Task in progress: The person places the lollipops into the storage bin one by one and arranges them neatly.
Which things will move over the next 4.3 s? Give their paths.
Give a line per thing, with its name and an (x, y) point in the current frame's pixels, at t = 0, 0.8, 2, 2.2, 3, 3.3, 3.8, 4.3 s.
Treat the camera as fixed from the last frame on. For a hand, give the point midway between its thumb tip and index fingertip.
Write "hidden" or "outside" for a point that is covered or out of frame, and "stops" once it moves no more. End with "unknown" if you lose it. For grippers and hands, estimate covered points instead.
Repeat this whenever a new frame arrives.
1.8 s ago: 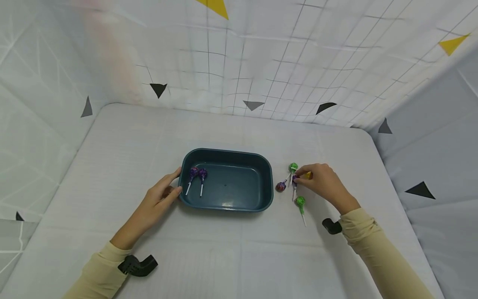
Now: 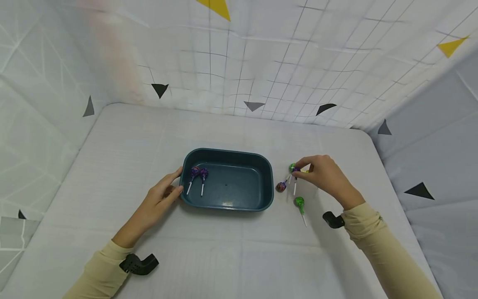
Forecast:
purple lollipop: (296, 176) (290, 170) (266, 166) (261, 166) (247, 166) (239, 166) (235, 166) (226, 164)
right hand: (299, 173) (293, 168) (268, 163) (264, 163) (250, 163) (243, 162) (238, 162) (228, 161)

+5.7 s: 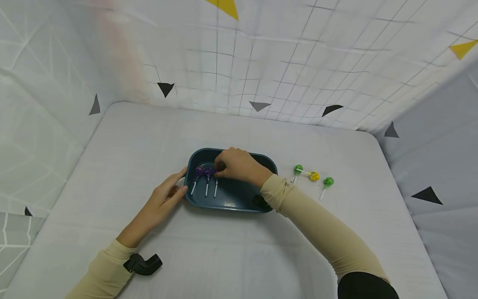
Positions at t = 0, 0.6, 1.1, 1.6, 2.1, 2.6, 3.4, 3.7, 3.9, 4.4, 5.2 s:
right hand: (220, 175) (220, 176) (220, 176) (220, 175) (225, 172) (238, 168) (264, 167) (273, 169) (278, 171) (290, 180) (291, 188)

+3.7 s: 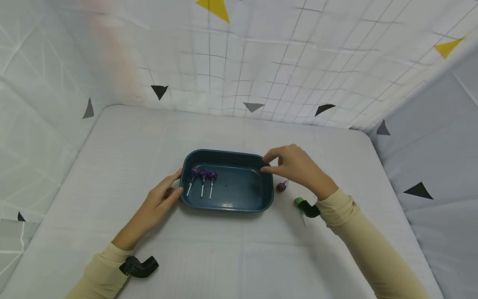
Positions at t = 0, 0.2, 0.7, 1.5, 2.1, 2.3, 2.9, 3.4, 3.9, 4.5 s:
purple lollipop: (282, 186) (282, 186) (282, 186) (281, 185) (277, 191) (278, 191) (278, 190) (282, 186) (287, 178) (281, 173)
right hand: (267, 168) (272, 170) (284, 179) (286, 187) (284, 189) (282, 188) (282, 190) (287, 185) (293, 175) (286, 170)

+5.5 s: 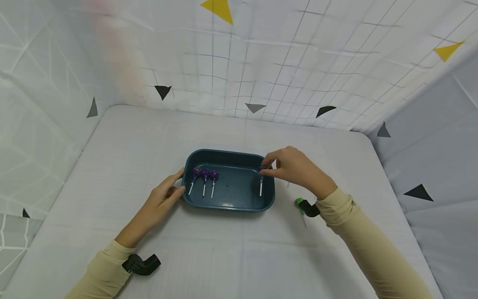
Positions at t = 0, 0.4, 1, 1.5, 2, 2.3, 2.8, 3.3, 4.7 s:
purple lollipop: (262, 175) (255, 176) (246, 177) (241, 177) (236, 176) (230, 176) (223, 179) stops
right hand: (266, 173) (259, 174) (250, 175) (245, 175) (239, 173) (234, 172) (227, 173) stops

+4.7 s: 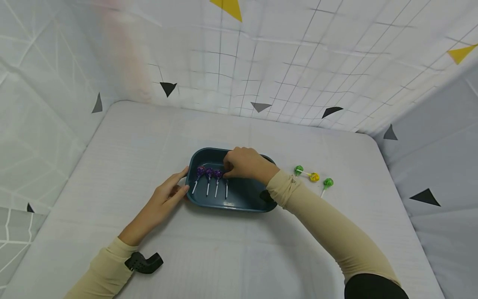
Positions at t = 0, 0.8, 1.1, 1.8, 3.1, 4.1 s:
right hand: (230, 175) (230, 175) (231, 174) (251, 163) (315, 169) (315, 176)

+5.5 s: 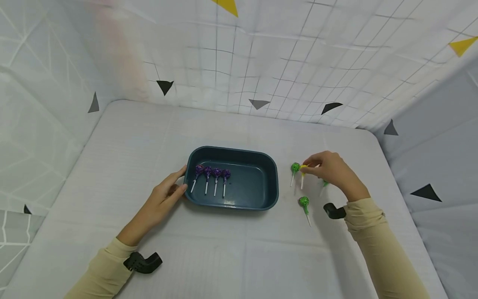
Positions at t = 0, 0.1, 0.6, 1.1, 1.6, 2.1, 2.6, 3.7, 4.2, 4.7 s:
yellow lollipop: (303, 172) (302, 171) (294, 168) (286, 167) (273, 168) (264, 168) (252, 172) (237, 175) (234, 177) (234, 178)
right hand: (307, 168) (306, 168) (299, 165) (290, 164) (278, 166) (268, 167) (256, 170) (240, 172) (238, 175) (237, 175)

